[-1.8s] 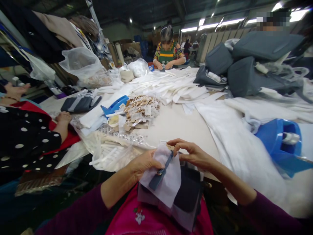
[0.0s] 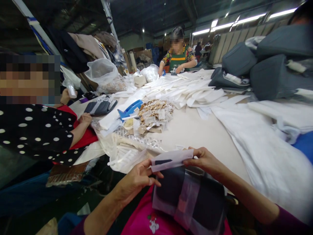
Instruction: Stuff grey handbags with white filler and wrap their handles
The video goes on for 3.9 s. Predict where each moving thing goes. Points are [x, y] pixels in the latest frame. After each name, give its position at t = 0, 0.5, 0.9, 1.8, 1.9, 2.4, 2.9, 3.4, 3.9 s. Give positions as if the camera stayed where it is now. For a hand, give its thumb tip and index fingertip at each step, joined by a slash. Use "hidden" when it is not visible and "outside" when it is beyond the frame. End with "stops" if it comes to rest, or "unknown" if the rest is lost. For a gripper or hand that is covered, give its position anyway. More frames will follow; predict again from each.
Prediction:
grey handbag: [190, 196] [191, 197] [192, 198] [193, 196] [194, 196] [195, 201] [202, 208] [201, 212] [206, 220]
white tissue wrap: [171, 159] [174, 157] [173, 159] [173, 163] [173, 165] [174, 169] [185, 163] [185, 159] [183, 187]
left hand: [158, 180]/[163, 163] [168, 159]/[166, 158] [170, 160]/[168, 157] [166, 166]/[169, 166] [166, 168]/[170, 169] [169, 174]/[173, 166] [184, 168]/[187, 157] [178, 168]/[183, 163] [198, 171]/[200, 177]
right hand: [184, 163]/[183, 163] [185, 162]/[182, 159] [184, 157]/[183, 161] [192, 156]/[186, 162] [191, 157]/[187, 164] [190, 168]/[184, 168] [192, 168]/[190, 166] [189, 166]/[186, 167] [194, 168]/[192, 170]

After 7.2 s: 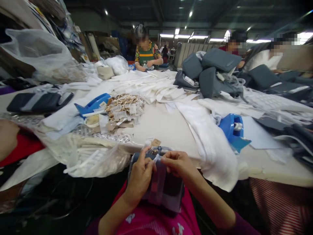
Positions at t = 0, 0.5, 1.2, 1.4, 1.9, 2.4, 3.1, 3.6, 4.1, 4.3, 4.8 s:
grey handbag: [164, 185] [158, 184] [148, 202] [148, 198] [150, 191] [148, 195] [145, 195] [144, 196] [145, 194] [141, 184] [152, 180]
white tissue wrap: [157, 166] [154, 167] [148, 187] [153, 174] [149, 174] [139, 191] [149, 176] [149, 178] [149, 177] [149, 187] [153, 177]
left hand: [156, 161]/[152, 148] [153, 161]/[155, 162] [148, 171]/[151, 162] [149, 174]/[149, 158] [146, 171]/[149, 163] [144, 173]/[148, 169] [146, 174]/[148, 165] [147, 179]/[145, 157] [147, 175]/[147, 160] [151, 181]/[152, 174] [122, 178]/[122, 172]
right hand: [159, 158]/[164, 165] [155, 162]/[157, 167] [151, 165]/[158, 164] [154, 169]/[149, 165] [147, 167]/[149, 167] [155, 176]/[150, 179] [152, 172]/[144, 174] [160, 155]/[144, 172] [148, 167]/[150, 178] [159, 167]/[155, 168] [191, 178]/[188, 178]

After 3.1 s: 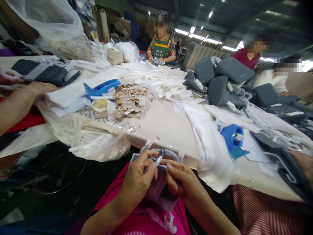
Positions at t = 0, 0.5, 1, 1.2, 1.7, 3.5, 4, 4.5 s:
grey handbag: [159, 183] [157, 183] [159, 182] [154, 173] [158, 171] [207, 148] [166, 119] [168, 129]
white tissue wrap: [156, 166] [156, 169] [156, 168] [156, 177] [160, 169] hidden hidden hidden
left hand: [159, 164]/[159, 157] [159, 169]/[157, 149] [160, 165]/[158, 152] [164, 172]/[162, 165] [130, 164]/[129, 159] [174, 136]/[178, 138] unknown
right hand: [167, 163]/[157, 164] [173, 150]/[155, 163] [162, 158]/[161, 168] [171, 160]/[164, 161] [192, 175]/[188, 175] [227, 191]/[251, 160] [174, 139]/[175, 121] [181, 143]/[172, 131]

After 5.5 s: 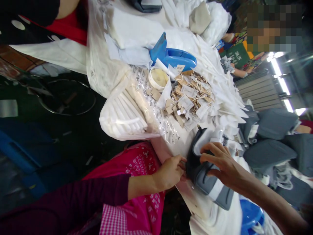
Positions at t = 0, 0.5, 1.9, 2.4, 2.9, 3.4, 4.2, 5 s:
grey handbag: [210, 171] [212, 169] [208, 172] [211, 174] [220, 181] [218, 183] [238, 189] [226, 185]
left hand: [184, 173]/[191, 167] [191, 169]/[190, 171] [187, 167]/[188, 166] [187, 167]/[184, 167] [189, 155]/[196, 147] [204, 159]/[209, 149] [246, 181]/[253, 191] [231, 186]/[223, 183]
right hand: [209, 166]/[202, 165] [206, 164]/[203, 164] [198, 171]/[194, 167] [186, 178]/[202, 157] [182, 175]/[202, 155] [235, 191]/[246, 191] [224, 195]/[240, 197] [219, 193]/[228, 190]

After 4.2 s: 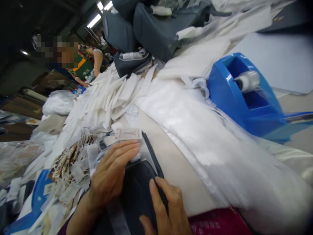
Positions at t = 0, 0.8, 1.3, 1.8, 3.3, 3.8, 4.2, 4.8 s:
grey handbag: [130, 193] [140, 190] [120, 195] [113, 181] [134, 194] [132, 194] [134, 198] [131, 204]
white foam strip: hidden hidden hidden hidden [199, 203] [169, 188] [166, 185] [155, 169]
left hand: [126, 163]/[141, 153] [156, 160]/[160, 160] [148, 165]/[146, 168] [150, 165]/[143, 168] [139, 159]/[143, 166] [134, 160]/[140, 167] [144, 159]/[151, 161] [142, 162]/[154, 161]
right hand: [143, 216]/[149, 183] [161, 191]/[171, 151] [145, 188]/[156, 148] unknown

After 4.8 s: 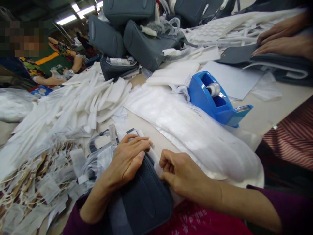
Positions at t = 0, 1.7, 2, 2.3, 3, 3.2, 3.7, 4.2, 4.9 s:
grey handbag: [137, 195] outside outside outside [74, 227] outside [78, 234] [113, 185] [124, 179]
white foam strip: [156, 160] hidden [51, 220] [59, 226] hidden hidden hidden hidden hidden
right hand: [165, 175]/[163, 172] outside outside/[70, 234] [57, 232]/outside [72, 218]/[81, 221] [72, 219]/[76, 228] [70, 219]/[80, 226] [79, 214]/[88, 213] [82, 216]/[87, 213]

